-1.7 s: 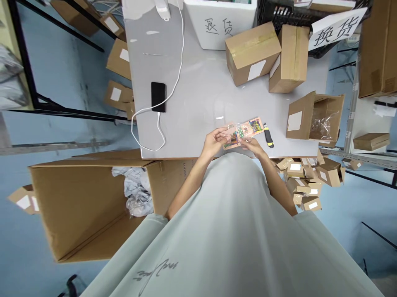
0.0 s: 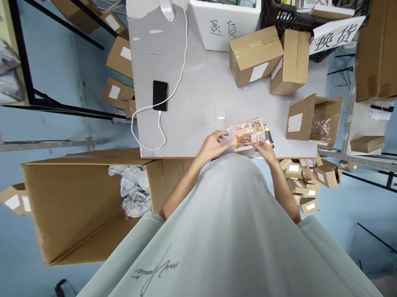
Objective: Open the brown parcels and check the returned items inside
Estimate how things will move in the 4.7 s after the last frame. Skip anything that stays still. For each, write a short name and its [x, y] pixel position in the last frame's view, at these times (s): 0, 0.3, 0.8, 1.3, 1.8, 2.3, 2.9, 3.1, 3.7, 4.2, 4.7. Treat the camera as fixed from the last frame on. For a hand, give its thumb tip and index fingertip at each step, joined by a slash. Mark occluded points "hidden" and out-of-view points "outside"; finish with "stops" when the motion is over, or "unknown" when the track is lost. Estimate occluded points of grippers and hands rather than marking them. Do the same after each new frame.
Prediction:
pink book with orange cover picture: [244, 136] [243, 135] [241, 148] [244, 148] [245, 151] [239, 157] [249, 160] [257, 154] [266, 140] [255, 134] [249, 125]
clear plastic wrapper: [236, 134] [233, 134] [213, 137] [215, 140] [213, 142] [206, 145] [228, 142] [244, 141] [263, 131] [254, 123] [273, 138]
left hand: [233, 141]/[229, 136] [223, 135]/[222, 137] [198, 127]/[191, 123] [207, 137]/[207, 137] [195, 133]/[201, 134] [192, 134]/[196, 134] [227, 144]/[228, 138] [240, 142]/[238, 138] [253, 134]/[256, 136] [245, 128]/[248, 128] [242, 130]/[245, 132]
right hand: [249, 143]/[253, 145] [248, 143]/[252, 145] [253, 144]/[255, 148] [256, 141]/[257, 144] [258, 144]/[259, 149] [253, 152]/[255, 156] [261, 154]/[260, 160] [271, 148]/[265, 153] [276, 132]/[272, 136] [272, 139]/[271, 142] [279, 139]/[278, 145]

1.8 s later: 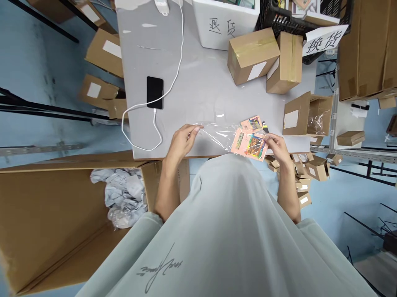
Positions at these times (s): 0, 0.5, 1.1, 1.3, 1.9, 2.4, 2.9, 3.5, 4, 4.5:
pink book with orange cover picture: [250, 144] [245, 151] [255, 152] [262, 147] [267, 135] [255, 130] [249, 122] [244, 120] [291, 113] [286, 112]
clear plastic wrapper: [220, 136] [213, 139] [234, 136] [249, 135] [264, 126] [256, 118] [279, 129] [337, 116] [313, 112] [302, 117]
left hand: [200, 129]/[205, 130] [198, 129]/[200, 130] [231, 139]/[231, 134] [244, 136]/[241, 133] [253, 130]/[257, 132] [245, 125]/[249, 124] [242, 126]/[246, 128] [240, 119]/[238, 118] [287, 111]/[282, 111] [283, 109]/[279, 111]
right hand: [263, 137]/[263, 142] [259, 145]/[260, 149] [268, 145]/[266, 152] [278, 139]/[271, 145] [278, 125]/[274, 130] [274, 133]/[272, 136] [285, 130]/[284, 136] [355, 130]/[348, 135] [321, 124]/[316, 120] [303, 126]/[301, 122]

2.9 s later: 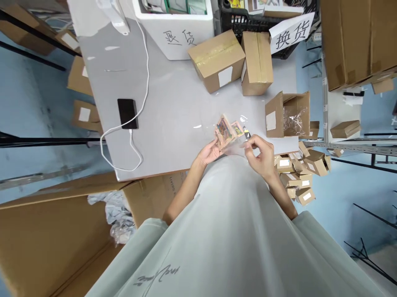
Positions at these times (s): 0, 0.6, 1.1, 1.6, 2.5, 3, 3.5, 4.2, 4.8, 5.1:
pink book with orange cover picture: [225, 131] [220, 130] [264, 119] [260, 117] [213, 147] [185, 149] [192, 147] [208, 150] [210, 146] [207, 145]
clear plastic wrapper: [237, 146] [312, 116] [290, 114] [283, 118] [288, 124] stops
left hand: [218, 137]/[223, 138] [213, 130]/[213, 129] [257, 118]/[254, 118] [254, 116]/[252, 117] [199, 134]/[206, 136] [172, 155]/[183, 146] [182, 149]/[188, 144] [212, 147]/[207, 146] [200, 144]/[199, 149] [191, 144]/[195, 146]
right hand: [245, 145]/[246, 151] [333, 131]/[327, 137] [302, 125]/[296, 120] [285, 127]/[283, 123] [219, 151]/[219, 149] [191, 154]/[196, 153] [200, 154]/[203, 150] [204, 158]/[210, 152] [218, 151]/[220, 148] [223, 145]/[221, 145]

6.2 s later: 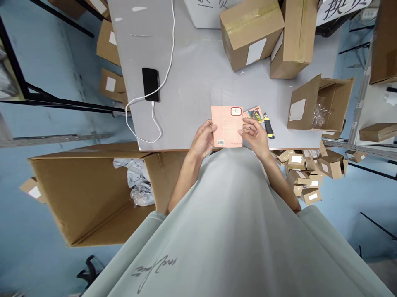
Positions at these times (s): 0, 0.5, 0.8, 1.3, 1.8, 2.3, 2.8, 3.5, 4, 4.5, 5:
pink book with orange cover picture: [227, 126] [227, 125] [233, 123] [227, 124] [233, 124] [233, 132] [239, 115] outside outside stops
left hand: [217, 125]/[217, 125] [219, 122]/[219, 124] [224, 123]/[218, 116] [226, 122]/[224, 124] [233, 132]/[228, 121] [230, 131]/[229, 135] [234, 119]/[231, 114] outside [257, 69]/[257, 63] [242, 124]/[243, 119] [240, 123]/[242, 121]
right hand: [237, 130]/[241, 120] [237, 131]/[240, 124] [237, 130]/[238, 126] [231, 137]/[229, 131] [239, 134]/[243, 130] [246, 130]/[246, 133] [251, 121]/[252, 120] outside [282, 59]/[283, 60] [249, 123]/[251, 125] [250, 125]/[254, 126]

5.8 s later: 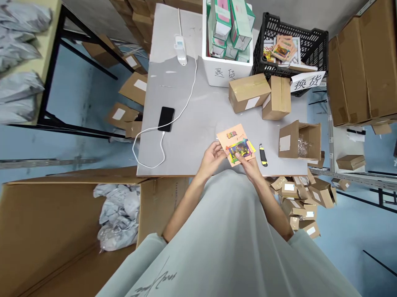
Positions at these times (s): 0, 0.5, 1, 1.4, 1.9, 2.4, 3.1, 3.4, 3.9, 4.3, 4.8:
pink book with purple and yellow cover picture: [236, 144] [234, 147] [233, 145] [228, 153] [225, 147] [227, 143] [234, 151] [234, 150] [232, 154] stops
left hand: [228, 148]/[225, 142] [224, 148]/[225, 137] [222, 147]/[218, 133] [232, 157]/[229, 149] [215, 139]/[232, 140] [212, 137]/[225, 135] [226, 147]/[227, 145] [219, 144]/[226, 140] [219, 144]/[233, 144] [223, 148]/[233, 146] [222, 146]/[233, 145]
right hand: [234, 152]/[233, 146] [244, 155]/[241, 149] [243, 154]/[241, 148] [235, 159]/[229, 154] [217, 173]/[227, 150] [236, 162]/[240, 142] [227, 166]/[235, 147] [243, 160]/[240, 147] [226, 175]/[231, 152] [222, 179]/[233, 150] [231, 173]/[242, 148]

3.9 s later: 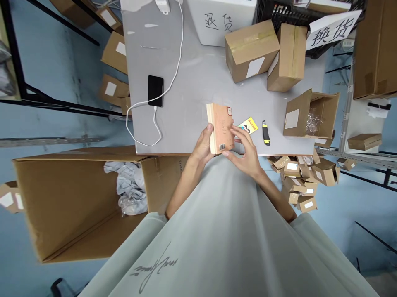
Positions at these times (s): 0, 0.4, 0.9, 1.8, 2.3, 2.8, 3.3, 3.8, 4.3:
pink book with purple and yellow cover picture: [220, 128] [221, 130] [220, 130] [226, 129] [224, 129] [225, 128] [226, 126] [233, 124] [228, 130]
left hand: [209, 117]/[228, 118] [215, 122]/[229, 121] [214, 120]/[228, 120] [207, 116]/[227, 117] [209, 119]/[226, 120] [212, 115]/[229, 117] [216, 115]/[224, 117] [230, 121]/[229, 116] [227, 125]/[230, 121]
right hand: [219, 154]/[225, 127] [215, 159]/[228, 125] [224, 152]/[239, 123] [238, 140]/[233, 135] [236, 140]/[232, 137] [235, 141]/[233, 133] [228, 140]/[234, 125] [236, 136]/[236, 126] [245, 134]/[243, 129]

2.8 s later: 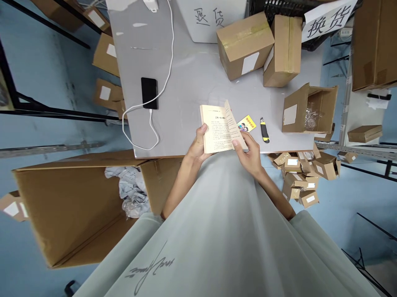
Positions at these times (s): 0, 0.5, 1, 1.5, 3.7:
pink book with purple and yellow cover picture: [222, 128] [223, 126] [230, 123] [225, 130] outside
left hand: [207, 116]/[225, 116] [212, 116]/[220, 117] [226, 121]/[225, 116] [224, 125]/[226, 120] [242, 133]/[241, 131]
right hand: [232, 141]/[230, 133] [226, 141]/[231, 125] [233, 135]/[233, 126] [242, 133]/[240, 128] [244, 133]/[245, 134]

